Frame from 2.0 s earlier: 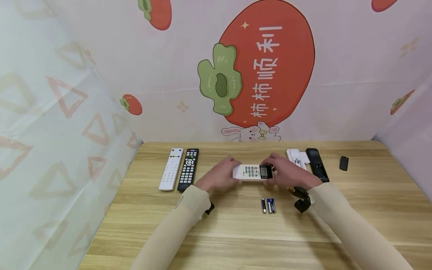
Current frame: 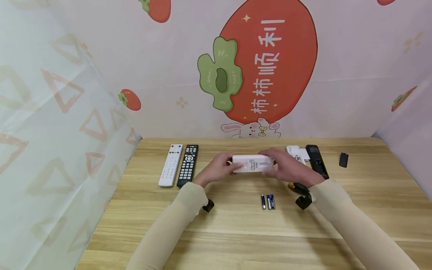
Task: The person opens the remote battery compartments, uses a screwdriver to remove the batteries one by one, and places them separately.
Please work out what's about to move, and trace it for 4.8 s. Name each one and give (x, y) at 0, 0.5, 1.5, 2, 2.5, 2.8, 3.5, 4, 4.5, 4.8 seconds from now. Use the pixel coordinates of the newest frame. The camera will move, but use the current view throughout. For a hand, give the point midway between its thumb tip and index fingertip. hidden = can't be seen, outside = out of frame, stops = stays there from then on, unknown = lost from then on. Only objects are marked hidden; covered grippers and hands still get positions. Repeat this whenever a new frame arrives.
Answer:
white remote with display: (252, 163) (250, 165) (252, 170) (251, 169) (246, 166) stops
white battery cover: (238, 164) (237, 166) hidden hidden hidden (246, 180) (247, 180) (245, 178) stops
left hand: (239, 166) (238, 165) (246, 175) (243, 175) (244, 171) (245, 170) (246, 169) (239, 172) stops
right hand: (257, 165) (252, 167) (251, 173) (257, 168) (256, 168) (256, 170) (254, 171) (251, 172) (244, 178) (242, 179)

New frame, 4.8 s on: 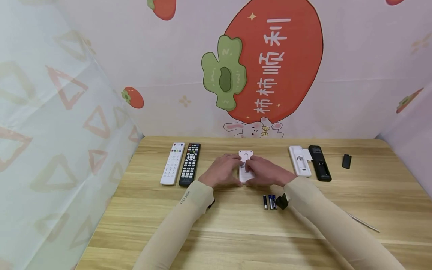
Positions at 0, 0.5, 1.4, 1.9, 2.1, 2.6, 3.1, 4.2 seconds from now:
white battery cover: (246, 177) (244, 177) (278, 159) (282, 156) (281, 157) (280, 158) (276, 158) (283, 159)
right hand: (244, 179) (244, 177) (277, 159) (283, 155) (282, 154) (280, 155) (274, 164) (301, 196)

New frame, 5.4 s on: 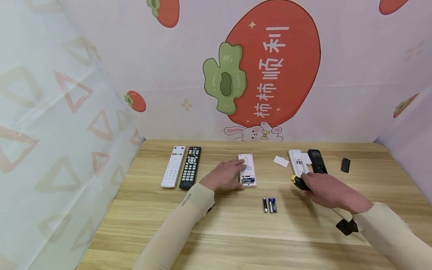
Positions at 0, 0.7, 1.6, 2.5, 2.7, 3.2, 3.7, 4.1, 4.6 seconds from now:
black and yellow screwdriver: (311, 190) (306, 166) (295, 152) (283, 155) (280, 155) (277, 156) (273, 156) (268, 157) (267, 156)
right hand: (301, 192) (299, 165) (295, 149) (281, 152) (278, 152) (272, 153) (268, 155) (263, 157) (261, 158)

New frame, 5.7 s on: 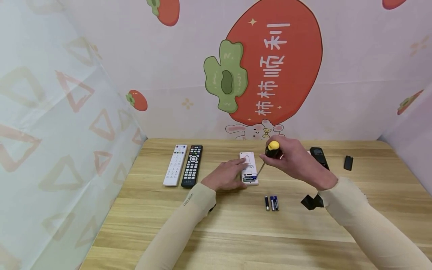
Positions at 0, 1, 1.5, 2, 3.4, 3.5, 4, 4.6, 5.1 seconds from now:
black and yellow screwdriver: (268, 155) (266, 156) (262, 160) (265, 158) (288, 152) (289, 153) (291, 152) (280, 155) (273, 156)
right hand: (261, 158) (260, 158) (255, 162) (259, 160) (286, 149) (287, 149) (290, 148) (278, 152) (268, 157)

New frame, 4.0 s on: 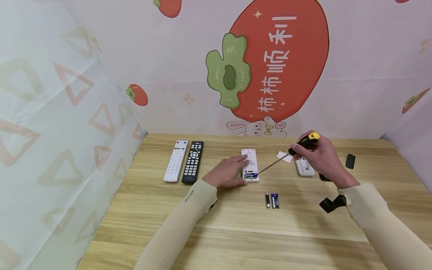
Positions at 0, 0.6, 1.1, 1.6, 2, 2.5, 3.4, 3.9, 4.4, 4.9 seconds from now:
black and yellow screwdriver: (294, 150) (282, 153) (276, 154) (270, 155) (271, 150) (281, 146) (298, 150) (301, 152) stops
right hand: (293, 146) (281, 150) (271, 154) (265, 157) (265, 151) (277, 143) (298, 145) (301, 147) stops

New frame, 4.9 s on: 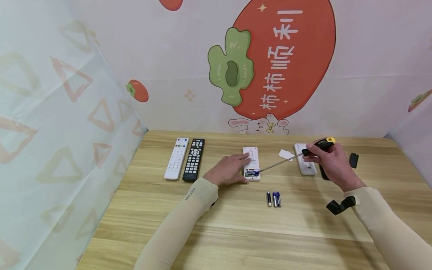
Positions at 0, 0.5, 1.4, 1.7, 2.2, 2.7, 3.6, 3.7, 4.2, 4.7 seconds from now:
black and yellow screwdriver: (307, 151) (309, 150) (306, 151) (310, 155) (312, 161) stops
left hand: (247, 171) (247, 171) (248, 171) (250, 170) (255, 174) (255, 174) (258, 179) (258, 183) (254, 194) (255, 196)
right hand: (307, 147) (310, 145) (307, 146) (309, 149) (309, 155) stops

